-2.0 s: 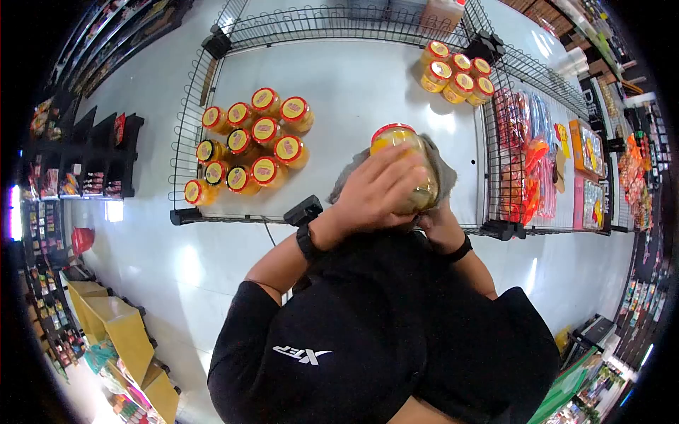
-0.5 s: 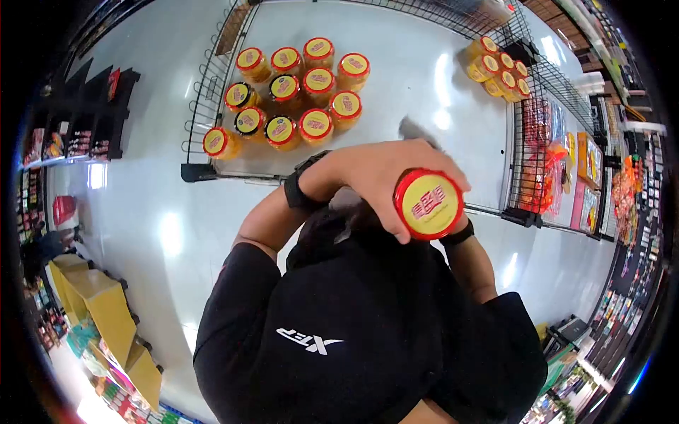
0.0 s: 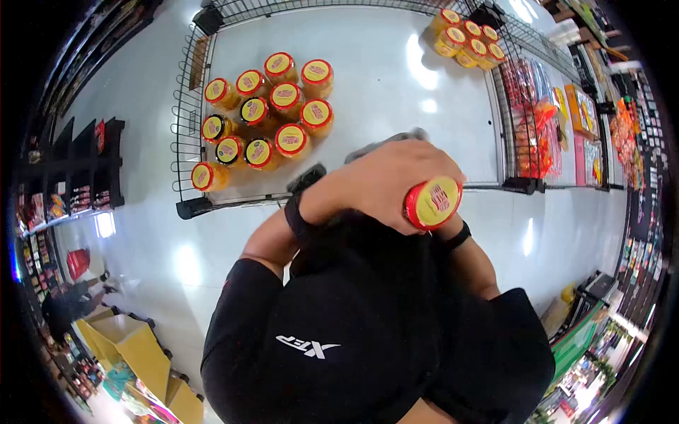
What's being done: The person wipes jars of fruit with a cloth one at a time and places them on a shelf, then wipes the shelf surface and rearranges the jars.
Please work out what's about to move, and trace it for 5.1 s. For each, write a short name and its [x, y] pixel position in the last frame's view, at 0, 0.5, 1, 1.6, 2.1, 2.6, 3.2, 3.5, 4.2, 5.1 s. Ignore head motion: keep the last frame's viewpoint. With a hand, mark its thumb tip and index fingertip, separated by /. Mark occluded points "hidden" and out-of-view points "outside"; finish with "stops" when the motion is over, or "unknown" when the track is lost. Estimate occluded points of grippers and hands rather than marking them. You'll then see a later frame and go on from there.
gray cloth: [395, 143] [451, 163] [505, 169] hidden hidden hidden hidden [509, 115] [520, 136] [501, 99]
red-lidded fruit jar: [430, 201] [423, 156] [355, 133] [382, 116] [296, 23] [233, 64] stops
red-lidded fruit jar: [449, 41] [449, 41] [449, 41] [449, 41] [449, 41] [449, 41] [449, 41] [449, 41] [455, 43] [477, 108]
left hand: [424, 221]/[461, 172] [435, 177]/[424, 119] [363, 144]/[341, 117] [384, 130]/[362, 105] [299, 21]/[264, 30] [246, 57]/[215, 68] [307, 22]/[284, 6] [437, 41]/[417, 20] [463, 52]/[465, 30] [497, 125]/[477, 89]
right hand: [424, 151]/[412, 129] [442, 159]/[431, 139] [537, 176]/[514, 151] unknown

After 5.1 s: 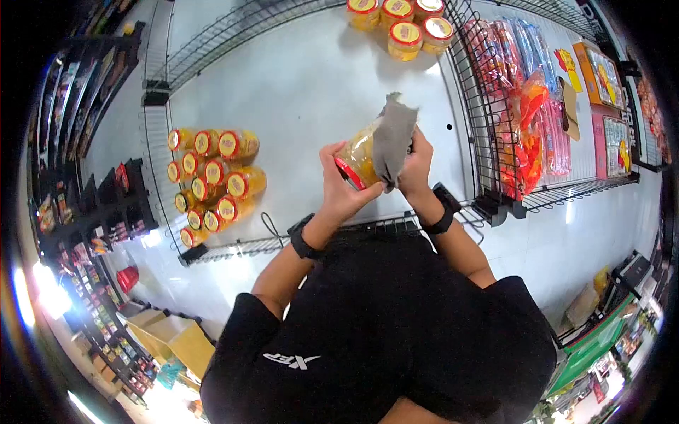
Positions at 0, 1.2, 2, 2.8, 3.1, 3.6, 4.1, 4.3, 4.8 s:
gray cloth: [394, 138] [307, 224] [265, 279] [272, 277] [285, 256] [293, 257] [280, 192] [255, 186] [290, 187]
red-lidded fruit jar: [363, 158] [299, 276] [242, 274] [242, 260] [251, 249] [268, 243] [247, 169] [209, 136] [189, 115]
left hand: [384, 184]/[345, 141] [271, 304]/[270, 327] [233, 297]/[208, 274] [237, 300]/[208, 262] [250, 287]/[203, 253] [256, 272]/[233, 242] [237, 201]/[215, 157] [202, 148]/[196, 124] [193, 109]/[174, 116]
right hand: [378, 139]/[389, 120] [297, 236]/[279, 219] [243, 260]/[235, 247] [239, 269]/[230, 228] [250, 246]/[249, 216] [267, 227]/[257, 206] [253, 192]/[255, 160] [238, 199]/[242, 162] [274, 201]/[289, 154]

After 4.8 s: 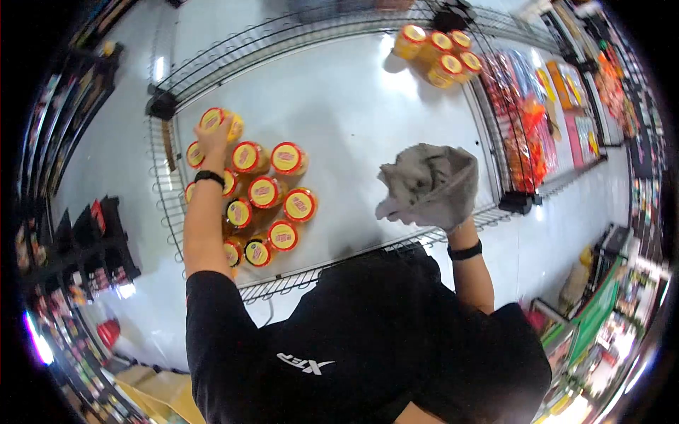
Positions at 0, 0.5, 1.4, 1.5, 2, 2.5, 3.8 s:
gray cloth: [430, 187] [455, 185] [475, 70] [464, 66] [443, 75] [451, 128] [428, 236]
red-lidded fruit jar: [445, 70] [445, 70] [445, 70] [444, 70] [441, 71] [433, 127] [420, 283]
left hand: [230, 116]/[198, 125] [243, 122]/[216, 121] [369, 252]/[356, 241] [372, 254]/[361, 246] [370, 249]/[366, 251] [385, 232]/[375, 223] [424, 320]/[407, 290]
right hand: [422, 199]/[413, 158] [485, 161]/[456, 153] [464, 67]/[471, 65] [445, 60]/[459, 53] [438, 71]/[441, 55] [457, 132]/[455, 108] [442, 212]/[404, 240]

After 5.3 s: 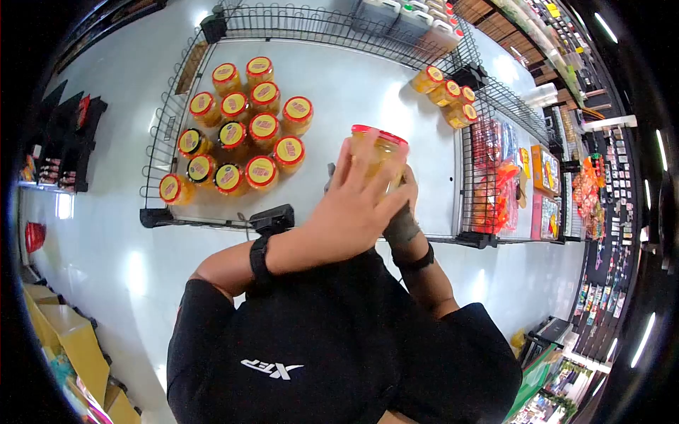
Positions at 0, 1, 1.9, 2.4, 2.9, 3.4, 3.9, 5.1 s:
gray cloth: [399, 223] [374, 225] [407, 168] [451, 191] [473, 198] [477, 175] [468, 170] [454, 162]
red-lidded fruit jar: [376, 164] [359, 177] [311, 63] [294, 78] stops
red-lidded fruit jar: [428, 79] [428, 79] [428, 79] [428, 79] [428, 79] [428, 79] [428, 81] [438, 191]
left hand: [388, 205]/[404, 184] [379, 183]/[366, 151] [323, 74]/[309, 44] [304, 84]/[299, 61] [321, 82]/[313, 56] [429, 98]/[431, 72] [428, 90]/[435, 77] [443, 207]/[461, 188]
right hand: [409, 160]/[372, 144] [371, 176]/[350, 162] [451, 151]/[417, 137] [476, 184]/[459, 169] [493, 207]/[475, 180] [486, 175]/[472, 164] [477, 171]/[465, 161] [451, 174]/[430, 176]

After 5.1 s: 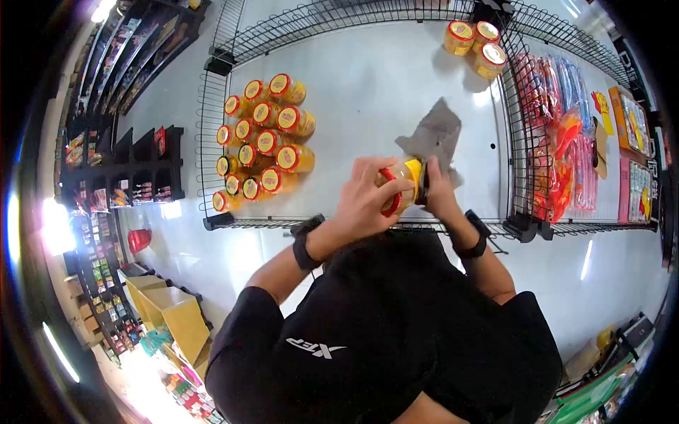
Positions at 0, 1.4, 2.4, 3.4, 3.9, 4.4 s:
gray cloth: [435, 138] [310, 232] [374, 189] [476, 76] [451, 38] [454, 48]
red-lidded fruit jar: [401, 184] [292, 188] [363, 149] [293, 63] [290, 64] [287, 64]
left hand: [396, 207]/[407, 183] [263, 189]/[264, 134] [361, 178]/[358, 123] [305, 64]/[284, 48] [296, 64]/[280, 50] [320, 96]/[315, 78]
right hand: [424, 157]/[406, 162] [320, 160]/[306, 141] [381, 136]/[364, 135] [497, 71]/[486, 63] [449, 47]/[444, 29] [463, 50]/[446, 31]

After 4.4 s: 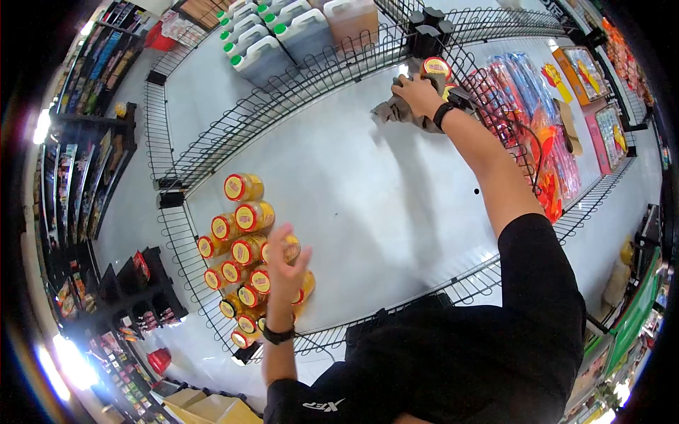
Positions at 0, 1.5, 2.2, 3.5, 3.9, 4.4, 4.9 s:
gray cloth: [408, 106] [427, 303] [442, 336] [362, 341] [400, 361] [490, 324] [509, 279]
red-lidded fruit jar: [416, 93] [385, 345] [406, 353] [335, 343] [318, 329] stops
left hand: [306, 248]/[290, 228] [409, 358]/[364, 352] [412, 395]/[410, 398] [337, 366]/[313, 352] [328, 338]/[315, 320] stops
right hand: [419, 105]/[394, 88] [400, 329]/[382, 305] [434, 328]/[406, 317] [342, 337]/[335, 327] [386, 351]/[383, 343] [469, 319]/[485, 299] [509, 274]/[512, 260]

